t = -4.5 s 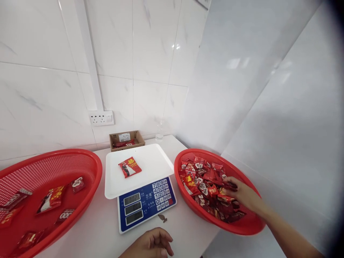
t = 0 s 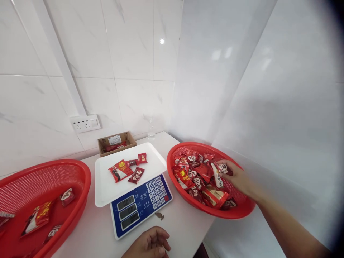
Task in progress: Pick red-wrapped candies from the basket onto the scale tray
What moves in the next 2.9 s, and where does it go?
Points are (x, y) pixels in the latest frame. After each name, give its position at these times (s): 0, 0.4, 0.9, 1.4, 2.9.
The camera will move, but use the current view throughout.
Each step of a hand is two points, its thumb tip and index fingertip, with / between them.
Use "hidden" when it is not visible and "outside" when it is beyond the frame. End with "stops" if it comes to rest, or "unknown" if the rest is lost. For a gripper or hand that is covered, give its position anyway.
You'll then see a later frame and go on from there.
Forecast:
long white and red snack packet: (217, 175) (221, 173) (155, 209) (144, 237) (138, 236)
dark red candy packet with white label: (224, 168) (233, 167) (171, 200) (160, 223) (152, 240)
left hand: (163, 250)/(167, 239) (164, 251)/(168, 240) (154, 224)/(155, 205) (129, 230)/(138, 230) (124, 214)/(121, 227)
right hand: (219, 172)/(217, 165) (226, 170)/(227, 161) (163, 208)/(170, 195) (157, 237)/(163, 227) (149, 246)/outside

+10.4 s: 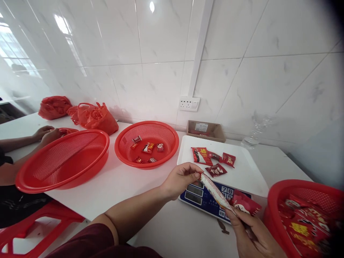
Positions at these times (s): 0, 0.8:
dark red candy packet with white label: (246, 205) (237, 201)

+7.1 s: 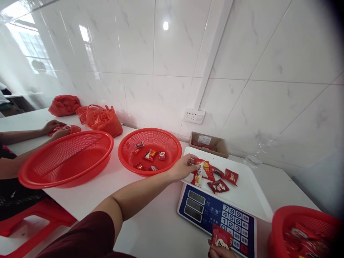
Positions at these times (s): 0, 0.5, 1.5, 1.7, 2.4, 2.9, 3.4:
long white and red snack packet: (198, 173) (196, 168) (191, 168) stops
left hand: (201, 166)/(199, 160) (206, 175)/(205, 163) (218, 207)/(212, 207) (217, 205)/(212, 210) (216, 200)/(208, 205) (216, 200)/(210, 207) (217, 200)/(214, 208)

